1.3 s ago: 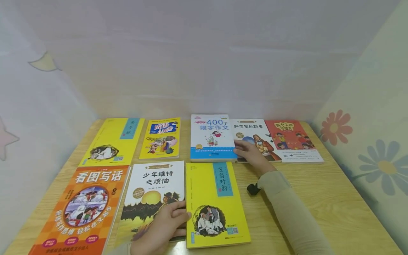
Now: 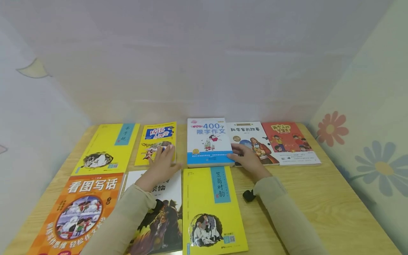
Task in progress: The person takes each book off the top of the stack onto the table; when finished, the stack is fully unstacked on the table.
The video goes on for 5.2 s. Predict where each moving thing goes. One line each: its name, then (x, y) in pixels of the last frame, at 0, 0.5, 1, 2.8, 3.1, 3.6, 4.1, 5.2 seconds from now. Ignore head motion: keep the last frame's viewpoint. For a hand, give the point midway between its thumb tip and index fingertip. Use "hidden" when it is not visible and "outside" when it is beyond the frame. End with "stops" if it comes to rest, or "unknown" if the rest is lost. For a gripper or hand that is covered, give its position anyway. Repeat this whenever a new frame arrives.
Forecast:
white and blue 400-word composition book: (209, 141) (210, 141) (212, 142) (272, 195) (270, 197) (267, 200) (263, 203) (263, 203)
left hand: (173, 154) (174, 164) stops
right hand: (224, 150) (224, 149) (228, 147) (294, 209) unknown

